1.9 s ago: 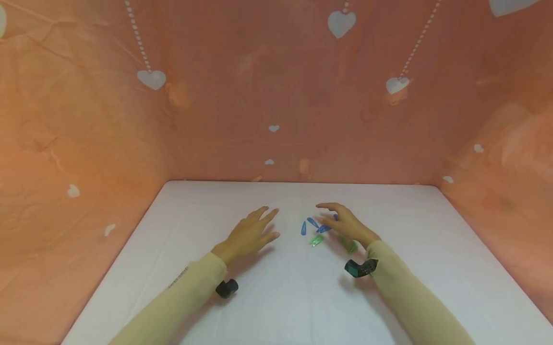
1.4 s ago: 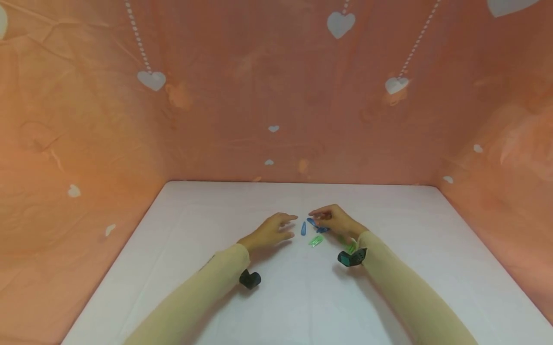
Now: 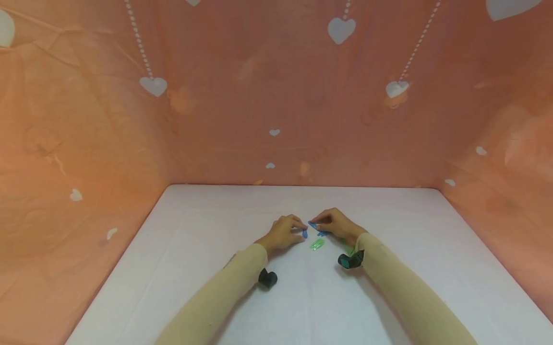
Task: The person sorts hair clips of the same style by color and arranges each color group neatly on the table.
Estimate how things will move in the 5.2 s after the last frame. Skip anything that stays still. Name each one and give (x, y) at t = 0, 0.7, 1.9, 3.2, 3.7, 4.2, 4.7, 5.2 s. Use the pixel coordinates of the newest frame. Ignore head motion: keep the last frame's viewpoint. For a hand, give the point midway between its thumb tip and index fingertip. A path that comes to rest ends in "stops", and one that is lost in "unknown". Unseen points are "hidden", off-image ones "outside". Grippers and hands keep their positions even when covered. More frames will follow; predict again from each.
blue hair clip: (305, 234) (307, 235) (275, 219) (245, 222) stops
left hand: (303, 234) (306, 239) (272, 220) (244, 222) stops

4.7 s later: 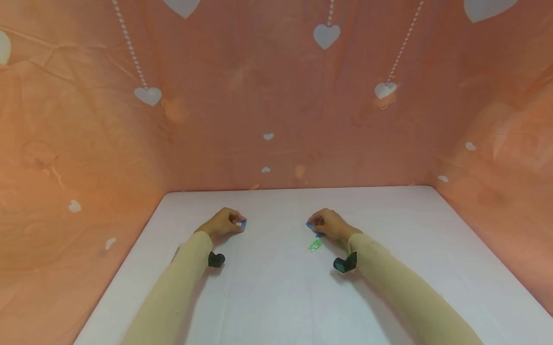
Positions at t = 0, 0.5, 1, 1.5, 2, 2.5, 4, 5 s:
blue hair clip: (311, 226) (310, 225) (305, 220) (296, 218) (282, 220) (269, 223) (249, 225) (250, 225)
right hand: (307, 227) (306, 226) (301, 221) (292, 219) (277, 221) (265, 223) (245, 226) (246, 226)

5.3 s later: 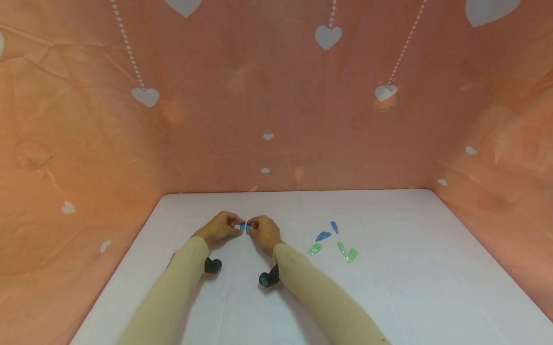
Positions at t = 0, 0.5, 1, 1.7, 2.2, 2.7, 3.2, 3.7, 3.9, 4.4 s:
right hand: (244, 228) (244, 228) (245, 227) (251, 224) (271, 225) (291, 219) (311, 214) (327, 215) (330, 219) (328, 224)

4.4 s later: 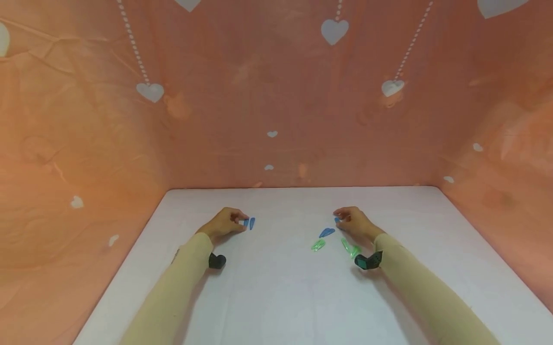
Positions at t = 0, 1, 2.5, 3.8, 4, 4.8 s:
blue hair clip: (338, 220) (337, 218) (285, 219) (258, 222) stops
right hand: (332, 220) (332, 219) (281, 220) (254, 222) stops

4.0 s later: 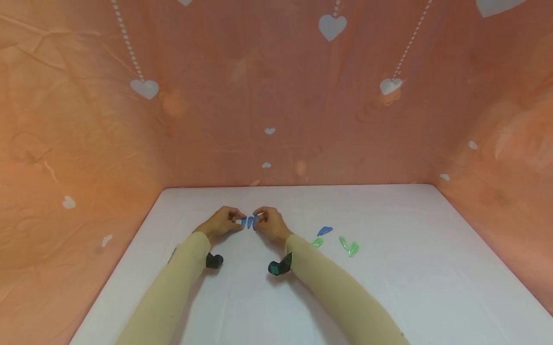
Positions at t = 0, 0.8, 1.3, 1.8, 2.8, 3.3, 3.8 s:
right hand: (251, 221) (251, 223) (251, 223) (251, 223) (253, 216) (261, 212) (278, 212)

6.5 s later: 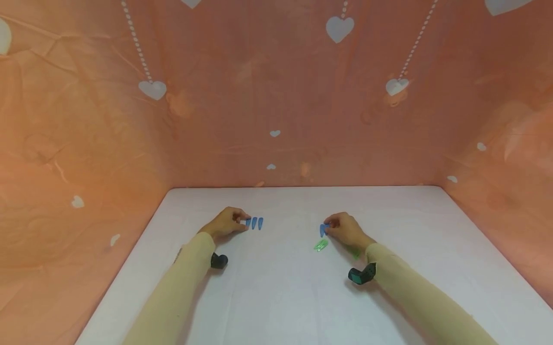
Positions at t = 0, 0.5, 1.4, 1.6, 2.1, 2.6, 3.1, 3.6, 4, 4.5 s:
blue hair clip: (327, 226) (326, 226) (310, 214) (304, 212) (286, 215) (270, 221) (266, 223) stops
right hand: (322, 227) (322, 228) (304, 214) (299, 213) (282, 216) (267, 221) (262, 222) stops

